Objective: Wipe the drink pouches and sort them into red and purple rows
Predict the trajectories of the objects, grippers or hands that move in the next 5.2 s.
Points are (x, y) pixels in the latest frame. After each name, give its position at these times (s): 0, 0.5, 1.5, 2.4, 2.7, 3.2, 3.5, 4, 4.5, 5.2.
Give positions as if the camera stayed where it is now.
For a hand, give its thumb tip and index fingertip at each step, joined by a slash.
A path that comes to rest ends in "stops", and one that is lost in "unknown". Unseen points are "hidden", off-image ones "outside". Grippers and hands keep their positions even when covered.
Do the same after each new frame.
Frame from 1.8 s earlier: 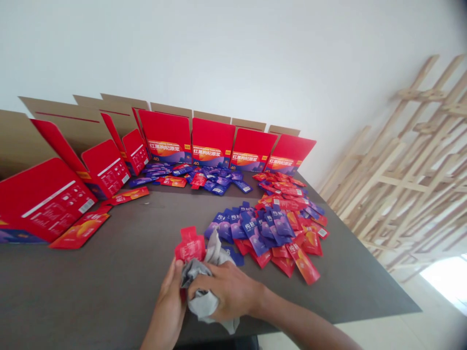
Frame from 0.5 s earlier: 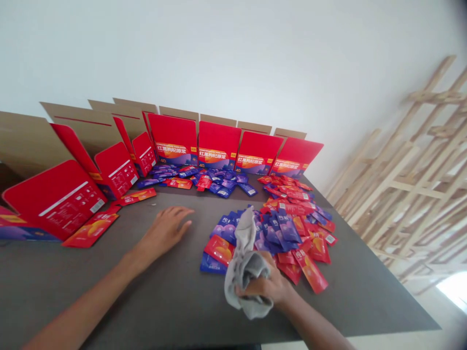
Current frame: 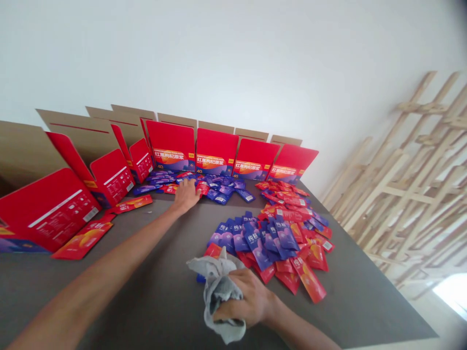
gray cloth: (220, 292) (219, 291) (230, 281) (243, 275) (228, 277) (231, 283) (286, 241) (280, 246) (262, 252) (260, 252)
purple drink pouch: hidden hidden (214, 269) (212, 296) (199, 275) (208, 306) (217, 266) (223, 242) (219, 235) (225, 245)
left hand: (204, 194)/(202, 187) (227, 200)/(226, 196) (209, 267)/(212, 268) (221, 299)/(223, 263) (204, 260)/(207, 255) (204, 289)/(214, 275) (228, 265)/(227, 238) (229, 269)/(244, 257) (186, 204)/(187, 201) (221, 233)/(222, 230)
right hand: (209, 338)/(211, 316) (206, 340)/(211, 312) (224, 283)/(220, 280) (231, 291)/(230, 288) (212, 298)/(211, 291) (221, 282)/(220, 279) (295, 230)/(302, 235) (278, 237)/(285, 242) (255, 257)/(257, 255) (259, 253)/(258, 256)

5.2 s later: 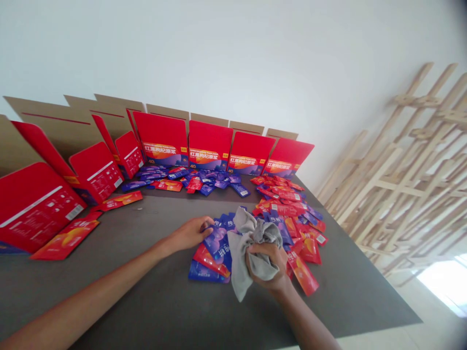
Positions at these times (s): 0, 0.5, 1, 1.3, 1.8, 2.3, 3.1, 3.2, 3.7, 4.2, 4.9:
gray cloth: (252, 248) (258, 247) (253, 247) (256, 246) (253, 246) (240, 252) (247, 246) (251, 248) (212, 279) (279, 237) (297, 238)
purple drink pouch: hidden hidden hidden hidden (218, 187) (225, 237) (213, 274) (212, 278) (202, 246) (204, 260) (231, 247)
left hand: (214, 229)/(215, 226) (211, 215)/(215, 215) (234, 196)/(235, 188) (233, 188)/(232, 181) (200, 182)/(203, 182) (213, 236)/(223, 238) (216, 289)/(210, 243) (216, 283)/(209, 247) (196, 263)/(200, 245) (200, 251)/(205, 242) (232, 255)/(228, 232)
right hand: (251, 249)/(250, 252) (255, 247)/(256, 248) (249, 250)/(249, 250) (253, 247)/(253, 247) (250, 242)/(250, 239) (238, 248)/(233, 242) (248, 238)/(248, 237) (249, 243)/(250, 243) (209, 294)/(197, 288) (296, 222)/(303, 227) (305, 224)/(313, 230)

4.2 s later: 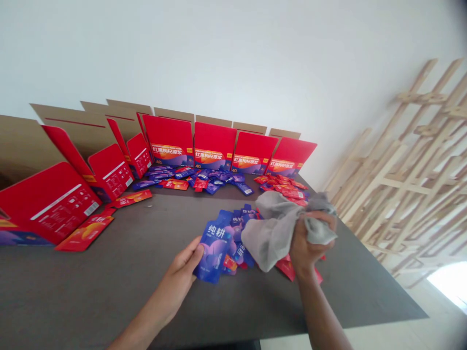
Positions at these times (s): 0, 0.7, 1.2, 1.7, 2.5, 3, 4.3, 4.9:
gray cloth: (283, 229) (300, 231) (292, 234) (283, 233) (270, 237) (236, 254) (256, 250) (227, 270)
purple drink pouch: (214, 248) (237, 239) stops
purple drink pouch: hidden hidden hidden hidden (213, 200) (241, 222) (219, 271) (215, 247)
left hand: (208, 243)/(212, 236) (237, 249)/(234, 228) (230, 243)/(235, 235) (206, 191)/(211, 193) (198, 199)/(199, 203) (220, 242)/(222, 241) (219, 249)/(222, 248) (209, 249)/(219, 247)
right hand: (299, 216)/(305, 220) (307, 217)/(315, 223) (297, 219)/(303, 225) (285, 221)/(290, 223) (263, 231)/(265, 231) (228, 265)/(220, 258) (249, 253)/(249, 256) (218, 286)/(210, 281)

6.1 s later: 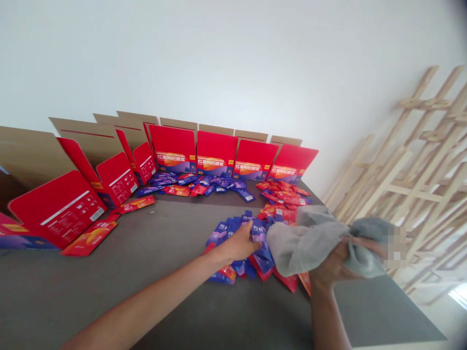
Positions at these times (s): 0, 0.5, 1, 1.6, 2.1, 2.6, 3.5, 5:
gray cloth: hidden hidden (276, 250) (268, 246) (267, 246) (266, 247) (241, 258) (235, 260)
purple drink pouch: hidden hidden hidden hidden hidden (221, 193) (239, 220) (233, 221)
left hand: (264, 246)/(259, 224) (241, 236)/(245, 227) (222, 201)/(221, 194) (224, 198)/(223, 192) (224, 203)/(223, 196) (224, 198)/(220, 190) (217, 242)/(229, 223) (224, 244)/(228, 227)

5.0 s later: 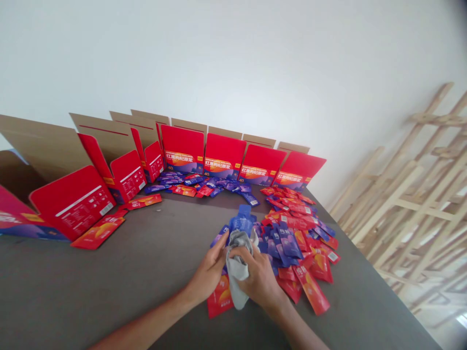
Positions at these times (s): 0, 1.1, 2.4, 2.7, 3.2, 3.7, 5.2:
gray cloth: (239, 264) (319, 246) (300, 246) (298, 247) (283, 251) (243, 273) (271, 256)
purple drink pouch: (242, 226) (259, 281) stops
purple drink pouch: hidden hidden hidden hidden (205, 210) (238, 229) (233, 263)
left hand: (230, 247)/(233, 231) (255, 250)/(270, 245) (168, 190)/(163, 184) (168, 188)/(164, 182) (198, 198)/(214, 212) (233, 239)/(244, 238) (230, 240)/(233, 236)
right hand: (239, 266)/(229, 259) (323, 230)/(333, 238) (298, 233)/(304, 236) (297, 233)/(303, 236) (275, 246)/(278, 249) (237, 275)/(232, 273) (266, 250)/(266, 249)

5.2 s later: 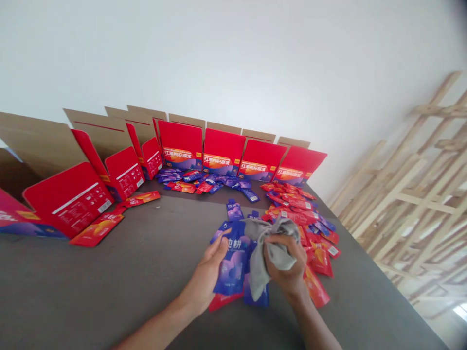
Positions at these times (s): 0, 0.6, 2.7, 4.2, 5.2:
gray cloth: (271, 251) (310, 243) (302, 243) (295, 245) (261, 258)
purple drink pouch: (232, 259) (263, 227) (264, 228) (264, 228) hidden
purple drink pouch: (250, 194) (250, 194) (257, 194) (236, 189) (239, 254)
left hand: (230, 236)/(233, 232) (270, 220)/(267, 218) (263, 194)/(259, 192) (243, 197)/(241, 192) (235, 266)/(242, 250)
right hand: (267, 245)/(267, 244) (315, 228)/(323, 236) (298, 235)/(304, 239) (290, 237)/(293, 239) (261, 252)/(255, 248)

